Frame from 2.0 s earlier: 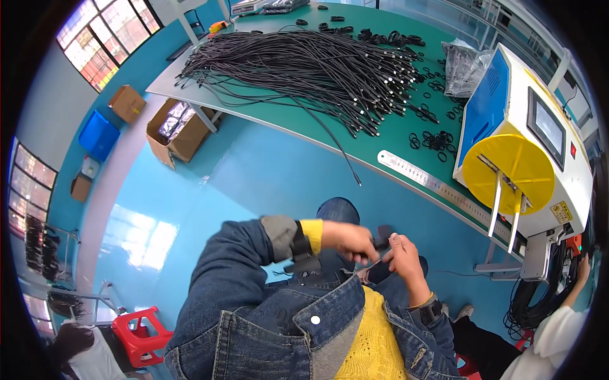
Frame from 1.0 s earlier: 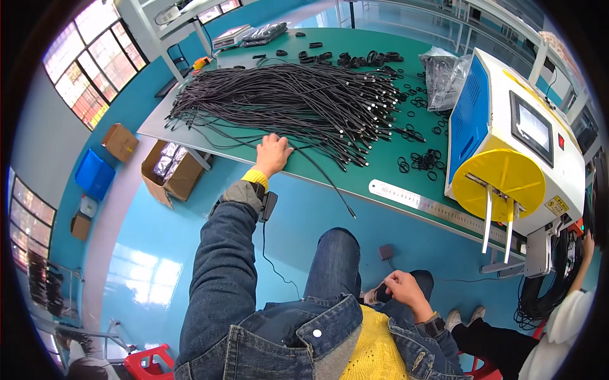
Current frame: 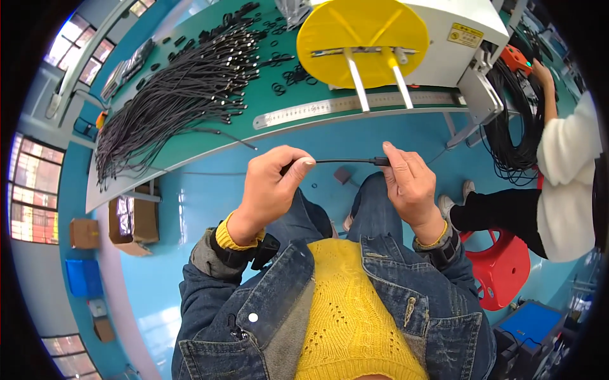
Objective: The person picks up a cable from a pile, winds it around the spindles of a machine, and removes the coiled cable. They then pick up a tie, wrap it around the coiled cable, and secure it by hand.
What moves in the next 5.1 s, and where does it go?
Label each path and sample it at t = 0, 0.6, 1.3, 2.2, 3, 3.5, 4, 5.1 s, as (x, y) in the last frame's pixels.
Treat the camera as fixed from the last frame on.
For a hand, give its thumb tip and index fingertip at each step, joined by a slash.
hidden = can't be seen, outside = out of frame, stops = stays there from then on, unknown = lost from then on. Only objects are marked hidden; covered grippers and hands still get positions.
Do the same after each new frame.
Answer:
black cable: (319, 161) (358, 59) (343, 63) (380, 89) (383, 93) (392, 99) (380, 159) (334, 215)
left hand: (309, 162)/(307, 162) (356, 61)/(352, 62) (339, 74)/(337, 68) (365, 108)/(366, 86) (371, 96)/(353, 58) (383, 106)/(375, 93) (371, 169)/(364, 161) (354, 203)/(348, 221)
right hand: (386, 167)/(388, 140) (396, 77)/(403, 80) (393, 178)/(397, 184) (387, 187)/(390, 190) (382, 111)/(403, 59) (383, 103)/(398, 86) (385, 156)/(389, 142) (338, 206)/(339, 197)

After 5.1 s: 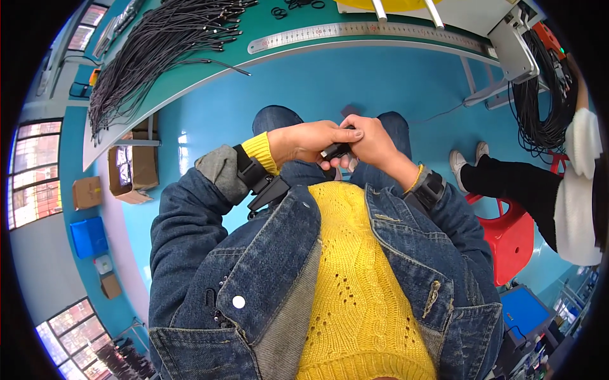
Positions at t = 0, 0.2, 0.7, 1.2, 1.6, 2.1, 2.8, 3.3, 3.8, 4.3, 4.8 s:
black cable: (337, 150) (340, 145) (337, 148) (340, 144) (340, 139) (331, 137) (323, 146) (315, 134) (278, 109) (278, 97) (313, 101)
small black elastic tie: hidden hidden hidden hidden hidden hidden hidden hidden outside (290, 95) (328, 127)
left hand: (361, 138)/(353, 158) (362, 146)/(353, 161) (356, 156)/(346, 170) (352, 148)/(347, 162) (326, 137)/(338, 142) (324, 143)/(330, 140) (337, 163)/(334, 167) (327, 144)/(325, 148) (294, 118)/(297, 116) (289, 103)/(295, 97) (330, 112)/(329, 115)
right hand: (343, 140)/(345, 131) (348, 134)/(347, 125) (348, 139)/(344, 135) (352, 138)/(345, 136) (352, 131)/(347, 128) (344, 131)/(339, 126) (330, 139)/(332, 134) (322, 127)/(323, 122) (316, 9)/(319, 5) (294, 87)/(297, 95) (336, 130)/(332, 137)

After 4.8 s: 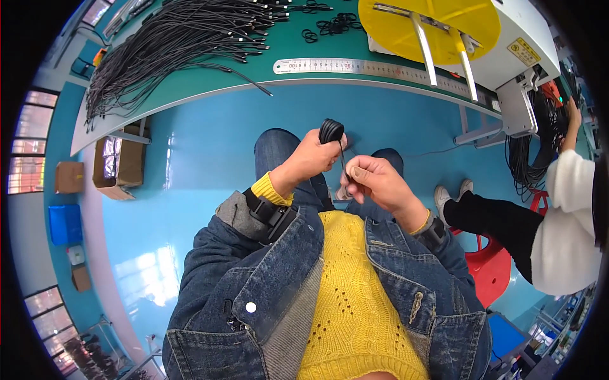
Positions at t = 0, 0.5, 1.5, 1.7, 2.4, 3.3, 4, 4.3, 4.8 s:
black cable: (331, 133) (349, 150) (333, 141) (331, 151) (332, 150) (316, 60) outside stops
black cable: hidden hidden hidden hidden hidden hidden (174, 68) (156, 54) (332, 117)
small black elastic tie: (344, 161) (350, 154) hidden hidden (334, 149) hidden hidden hidden hidden
left hand: (346, 146)/(344, 149) (358, 167)/(355, 156) (352, 162)/(352, 154) (340, 164)/(347, 167) (334, 164)/(339, 165) (291, 64)/(287, 69) (186, 70)/(180, 70) (162, 51)/(159, 45) (338, 128)/(336, 122)
right hand: (353, 167)/(347, 172) (353, 167)/(350, 134) (320, 142)/(341, 143) (330, 128)/(345, 144) (331, 128)/(339, 142) (347, 160)/(354, 172) (349, 173)/(355, 180) (344, 172)/(350, 179) (422, 140)/(409, 127)

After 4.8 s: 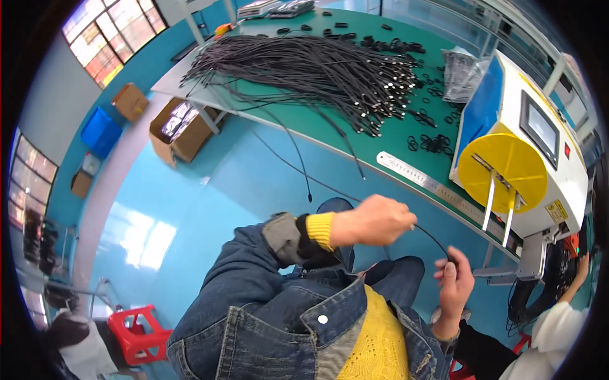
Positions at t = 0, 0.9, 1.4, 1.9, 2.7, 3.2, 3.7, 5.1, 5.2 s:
black cable: (404, 218) (488, 184) (486, 177) (483, 182) (498, 214) (499, 213) (493, 213) (407, 257) (407, 257)
left hand: (405, 229)/(405, 224) (488, 188)/(492, 183) (477, 180)/(483, 174) (474, 183)/(481, 175) (480, 216)/(497, 203) (491, 219)/(505, 199) (489, 215)/(499, 180) (429, 246)/(422, 254) (425, 257)/(416, 264)
right hand: (456, 261)/(451, 248) (504, 211)/(508, 210) (488, 231)/(489, 230) (435, 276)/(432, 276) (447, 273)/(443, 274) (485, 231)/(495, 229) (479, 226)/(510, 194) (422, 250)/(430, 245) (415, 248)/(423, 244)

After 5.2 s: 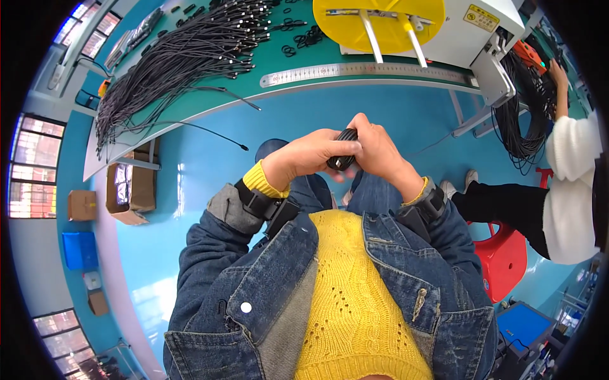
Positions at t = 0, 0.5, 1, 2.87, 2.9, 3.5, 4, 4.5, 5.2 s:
black cable: (344, 150) (339, 165) (325, 168) (273, 41) (267, 41) (291, 137) (330, 162) (325, 151) (267, 118)
small black elastic tie: hidden hidden hidden (326, 66) (325, 68) (316, 156) (333, 153) (331, 140) (267, 117)
left hand: (357, 139)/(357, 152) (354, 174)/(347, 182) (340, 177)/(336, 181) (288, 51)/(285, 46) (287, 51)/(284, 47) (313, 147)/(311, 141) (338, 183)/(338, 177) (337, 177)/(338, 159) (264, 98)/(279, 109)
right hand: (349, 137)/(354, 128) (344, 162)/(344, 152) (335, 161)/(333, 155) (323, 60)/(324, 65) (324, 63)/(324, 68) (330, 157)/(325, 158) (341, 164)/(329, 145) (334, 140)/(339, 144) (350, 159)/(353, 167)

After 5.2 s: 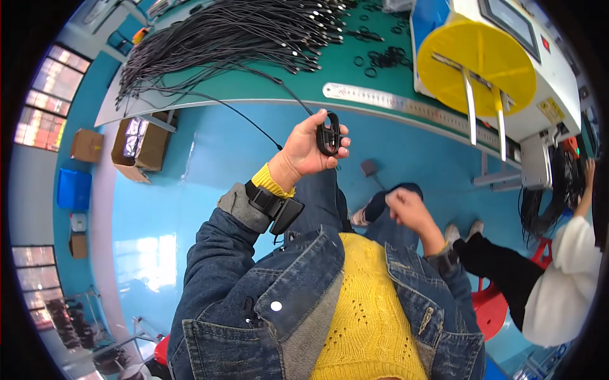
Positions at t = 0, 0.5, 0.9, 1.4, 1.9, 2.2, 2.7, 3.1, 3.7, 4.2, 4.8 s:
black cable: (328, 135) outside hidden hidden hidden hidden hidden hidden hidden hidden hidden
black cable: (233, 109) (233, 109) (233, 109) (301, 125) (419, 179) (491, 138) (482, 95) (476, 86) (472, 86) (492, 113) (506, 126)
left hand: (332, 113)/(344, 130) outside (228, 111)/(234, 98) (296, 124)/(303, 114) (422, 189)/(436, 176) (477, 145)/(485, 137) (476, 94)/(477, 91) (470, 88)/(469, 84) (456, 87)/(457, 79) (462, 112)/(469, 98) (480, 135)/(498, 118)
right hand: (389, 197)/(389, 204) (384, 211)/(385, 216) (380, 206)/(381, 211) (415, 183)/(408, 177) (470, 217)/(470, 205) (507, 161)/(520, 152) (484, 124)/(491, 127) (476, 123)/(480, 132) (440, 204)/(441, 209) (432, 208)/(432, 212) (475, 175)/(473, 177)

